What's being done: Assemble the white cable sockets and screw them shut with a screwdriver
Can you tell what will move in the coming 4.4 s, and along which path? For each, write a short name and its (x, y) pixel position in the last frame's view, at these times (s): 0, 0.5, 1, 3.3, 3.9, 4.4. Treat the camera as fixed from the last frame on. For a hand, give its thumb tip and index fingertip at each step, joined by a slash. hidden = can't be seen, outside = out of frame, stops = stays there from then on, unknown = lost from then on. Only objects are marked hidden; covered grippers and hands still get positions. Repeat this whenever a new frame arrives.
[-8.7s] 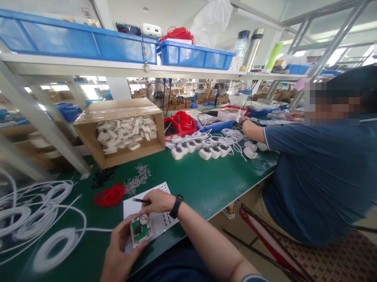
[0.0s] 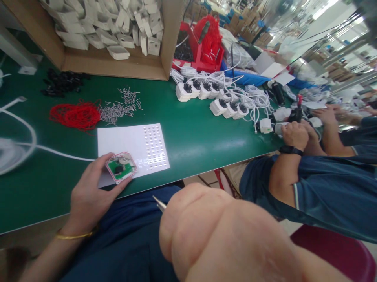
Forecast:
white cable socket with green circuit board: (121, 168) (123, 168) (120, 168) (118, 146) (131, 158) (131, 156)
black metal tweezers: hidden hidden (185, 165) (185, 134) (165, 133) (164, 133)
left hand: (129, 174)/(113, 153) (128, 175)/(116, 154) (126, 175)/(113, 155) (124, 156)/(113, 133) (135, 173)/(136, 156) (135, 168)/(136, 156)

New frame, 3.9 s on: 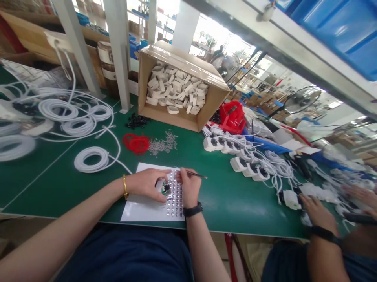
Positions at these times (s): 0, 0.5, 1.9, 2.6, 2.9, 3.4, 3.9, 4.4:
white cable socket with green circuit board: (163, 187) (163, 185) (165, 184) (160, 176) (157, 173) (155, 172) (156, 174) (156, 175)
black metal tweezers: (192, 174) (192, 174) (193, 173) (192, 173) (193, 173) (184, 176) (180, 178) (182, 179)
left hand: (164, 202)/(166, 187) (165, 198)/(166, 186) (165, 198)/(165, 186) (163, 187)/(160, 167) (161, 183)/(155, 162) (160, 186)/(155, 163) stops
right hand: (183, 167)/(182, 171) (181, 168)/(181, 171) (182, 168)/(181, 172) (182, 170)/(185, 171) (184, 169)/(186, 171) (179, 176)/(181, 179) (175, 175)/(177, 177) (175, 175)/(176, 177)

